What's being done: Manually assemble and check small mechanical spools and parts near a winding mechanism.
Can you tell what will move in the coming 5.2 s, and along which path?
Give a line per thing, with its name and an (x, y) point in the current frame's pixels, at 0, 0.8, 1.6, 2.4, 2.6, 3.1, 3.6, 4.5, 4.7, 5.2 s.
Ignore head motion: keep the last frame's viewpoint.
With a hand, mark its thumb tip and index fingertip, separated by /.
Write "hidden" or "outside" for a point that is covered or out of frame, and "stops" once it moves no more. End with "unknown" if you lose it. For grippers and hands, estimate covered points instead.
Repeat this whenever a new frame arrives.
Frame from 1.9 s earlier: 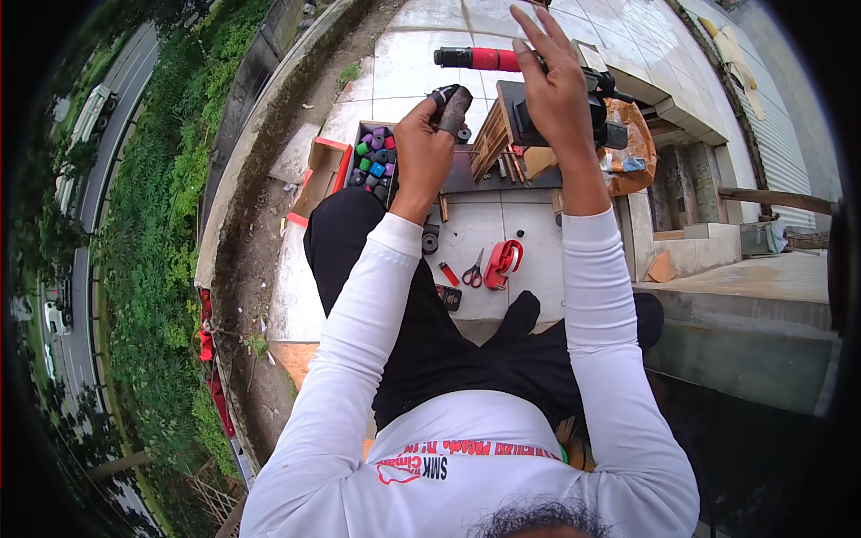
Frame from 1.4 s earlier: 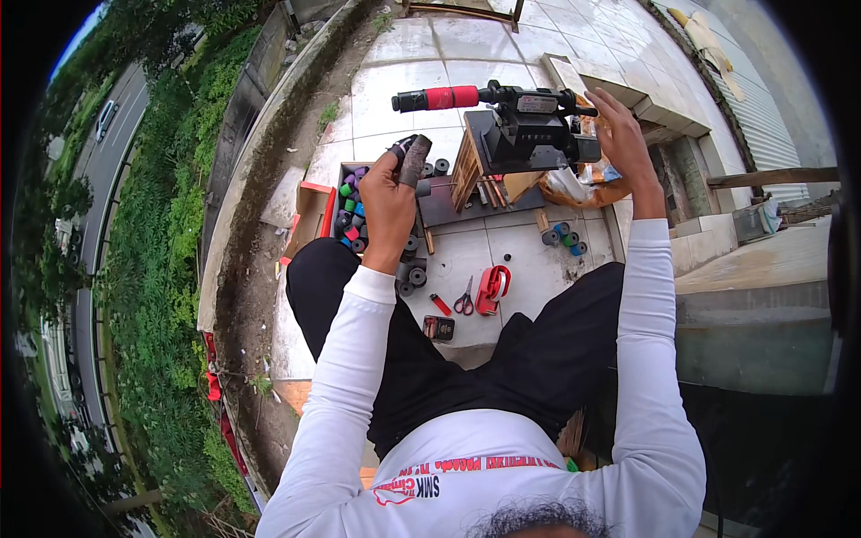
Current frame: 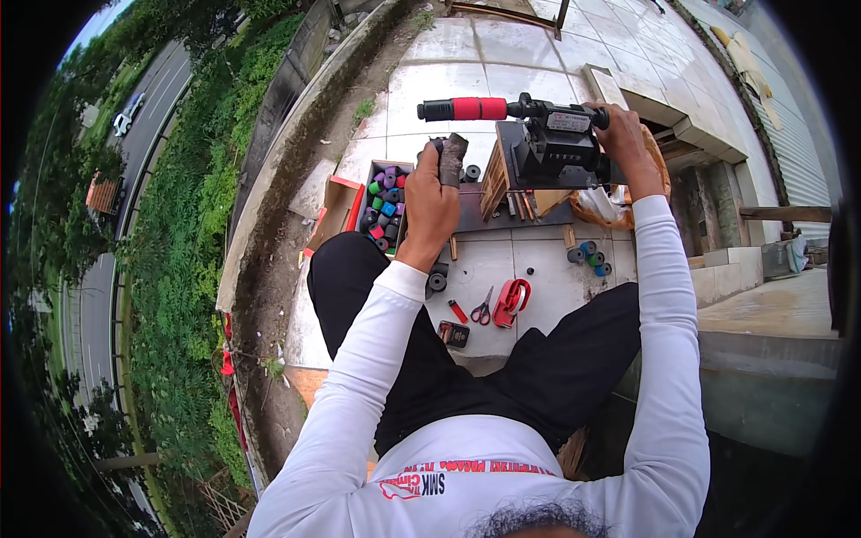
black thread spool: (437, 145) (441, 145) (446, 148) (439, 149) (457, 147) hidden hidden hidden hidden hidden
black winder crank handle: (601, 118) (610, 142) (617, 133) (602, 117) (618, 128) (606, 134) (603, 140) (614, 152) stops
red and black winder spindle: (465, 109) (468, 111) (467, 110) (466, 109) (485, 107) (473, 111) (466, 111) stops
left hand: (450, 159)/(450, 152) (449, 166)/(452, 159) (453, 165)/(454, 162) (450, 164)/(453, 162) (451, 163)/(451, 161) (455, 168)/(453, 167) (447, 176)/(448, 171) (442, 191)/(442, 188) (446, 190)/(446, 187) (450, 195)/(452, 190)
right hand: (595, 119)/(587, 108) (596, 169)/(591, 156) (620, 137)/(613, 117) (603, 122)/(591, 105) (591, 139)/(588, 130) (596, 157)/(589, 146) (593, 160)/(590, 152) (532, 224)/(526, 227) (530, 224)/(524, 226) (523, 225)/(525, 225)

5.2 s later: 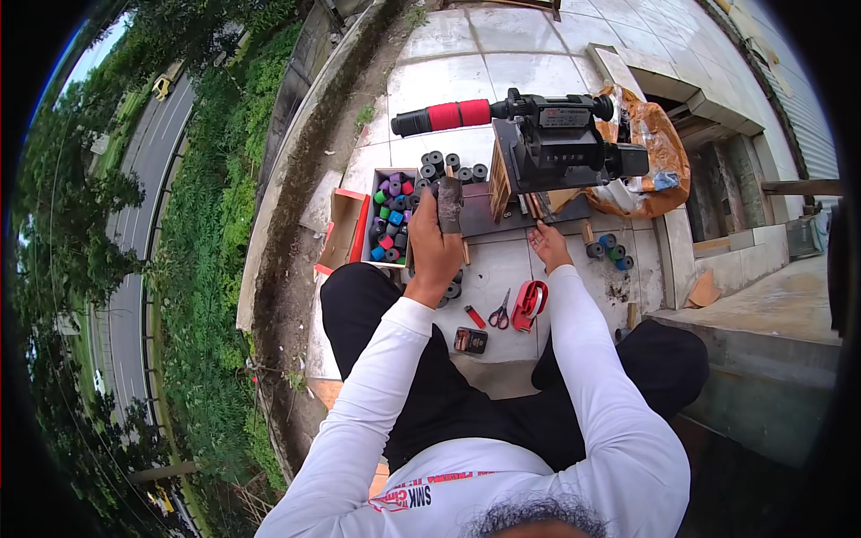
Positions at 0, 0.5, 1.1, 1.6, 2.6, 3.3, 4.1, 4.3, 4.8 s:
black winder crank handle: (623, 129) (623, 129) (623, 129) (620, 179) (616, 171) (620, 201) (630, 155) (620, 170) (622, 196)
red and black winder spindle: (444, 117) (444, 117) (444, 117) (452, 131) (452, 132) (446, 137) (462, 129) stops
left hand: (446, 206)/(447, 201) (452, 202)/(453, 201) (448, 209)/(448, 206) (436, 223)/(433, 219) (437, 212)/(436, 208) (439, 213)/(440, 201) (442, 209)/(446, 201) (443, 218)/(441, 206) (442, 202)/(450, 199)
right hand: (538, 220)/(541, 220) (533, 235)/(536, 237) (596, 242)/(606, 236) (625, 204)/(620, 173) (606, 190)/(600, 172) (624, 208)/(619, 188) (621, 158)/(616, 140) (608, 183)/(603, 164) (613, 201)/(608, 181)

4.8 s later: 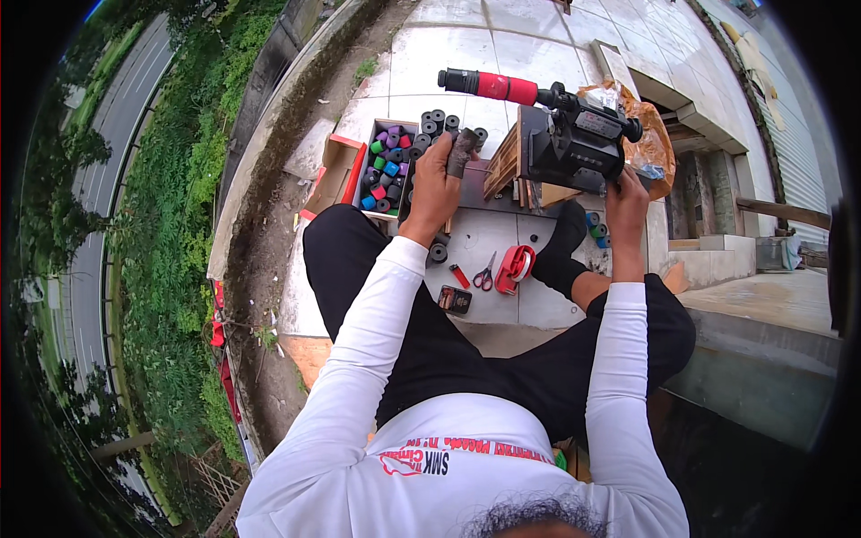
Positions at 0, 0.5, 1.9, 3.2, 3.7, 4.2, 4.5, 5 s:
black winder crank handle: (620, 172) (614, 178) (622, 173) (641, 143) (622, 144) (641, 144) (625, 130) (626, 168)
left hand: (458, 150)/(464, 150) (460, 145)/(463, 142) (459, 151)/(464, 157) (452, 158)/(452, 158) stops
right hand: (610, 176)/(608, 158) (611, 179)/(611, 163) (622, 178)/(621, 161) (640, 142)/(639, 121) (606, 159)/(603, 147) (641, 146)/(640, 124) (620, 128)/(618, 108) (628, 174)/(627, 156)

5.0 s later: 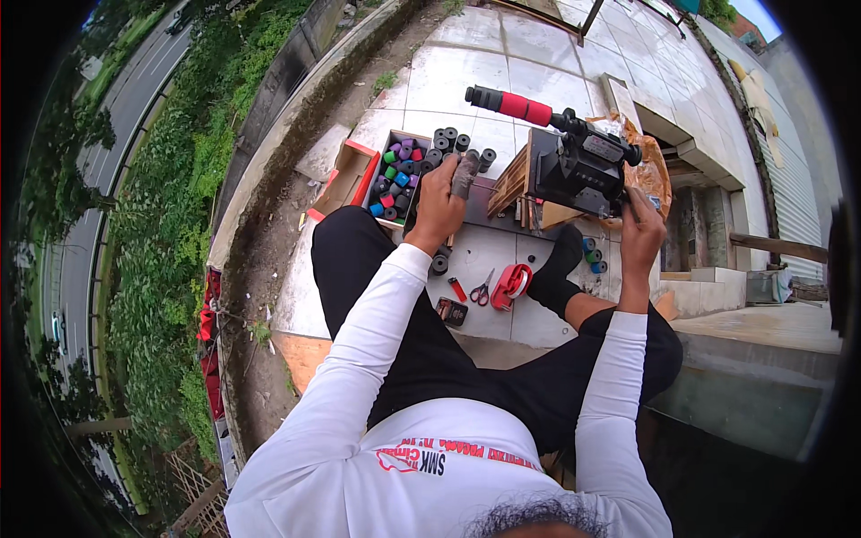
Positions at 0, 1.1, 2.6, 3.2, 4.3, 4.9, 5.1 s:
black winder crank handle: (627, 196) (635, 190) (633, 161) (642, 181) (643, 180) (629, 167) (618, 200)
right hand: (629, 201)/(629, 184) (636, 195)/(637, 175) (629, 160)/(628, 144) (640, 186)/(643, 166) (641, 183)/(644, 163) (613, 180)/(612, 164) (614, 202)/(616, 185)

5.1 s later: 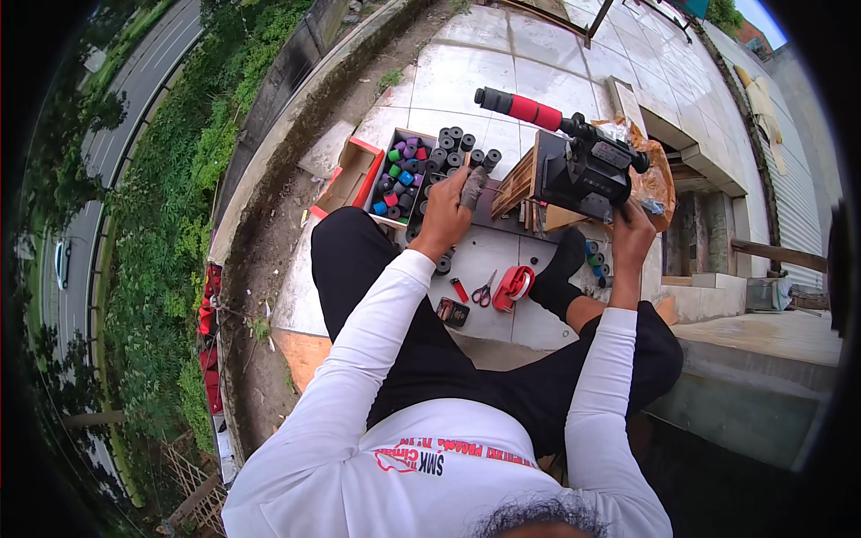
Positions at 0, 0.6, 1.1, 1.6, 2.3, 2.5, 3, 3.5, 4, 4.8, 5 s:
black winder crank handle: (623, 206) (641, 160) (626, 207) (645, 161) (631, 204) (651, 184) (634, 175) (652, 175) (641, 175) (647, 161) (636, 167)
right hand: (619, 207)/(622, 191) (634, 157)/(635, 141) (623, 208)/(626, 192) (641, 159)/(643, 139) (629, 208)/(632, 190) (646, 182)/(650, 164) (614, 188)/(615, 172) (650, 176)/(654, 157) (621, 176)/(622, 160) (646, 160)/(648, 141) (629, 165)/(629, 149)

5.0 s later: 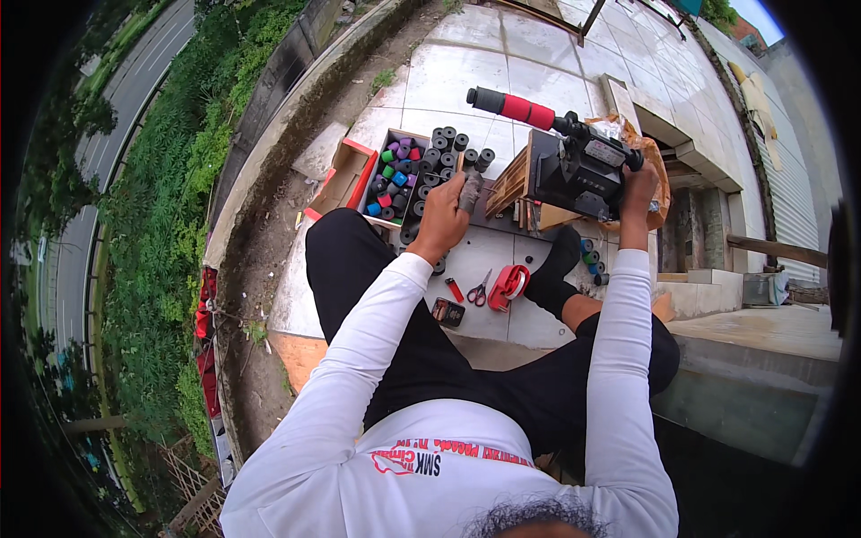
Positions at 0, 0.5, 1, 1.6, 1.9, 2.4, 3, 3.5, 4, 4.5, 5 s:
black winder crank handle: (631, 165) (624, 207) (639, 158) (621, 209) (645, 187) (631, 173) (647, 175) (633, 172) (642, 194) (634, 166) (620, 199)
right hand: (623, 163)/(624, 147) (619, 206)/(623, 190) (635, 156)/(636, 136) (615, 207)/(621, 190) (641, 180)/(645, 161) (611, 179)/(613, 167) (643, 176)/(647, 156) (609, 176)/(616, 159) (637, 191)/(642, 173) (624, 157)/(629, 137) (608, 197)/(612, 183)

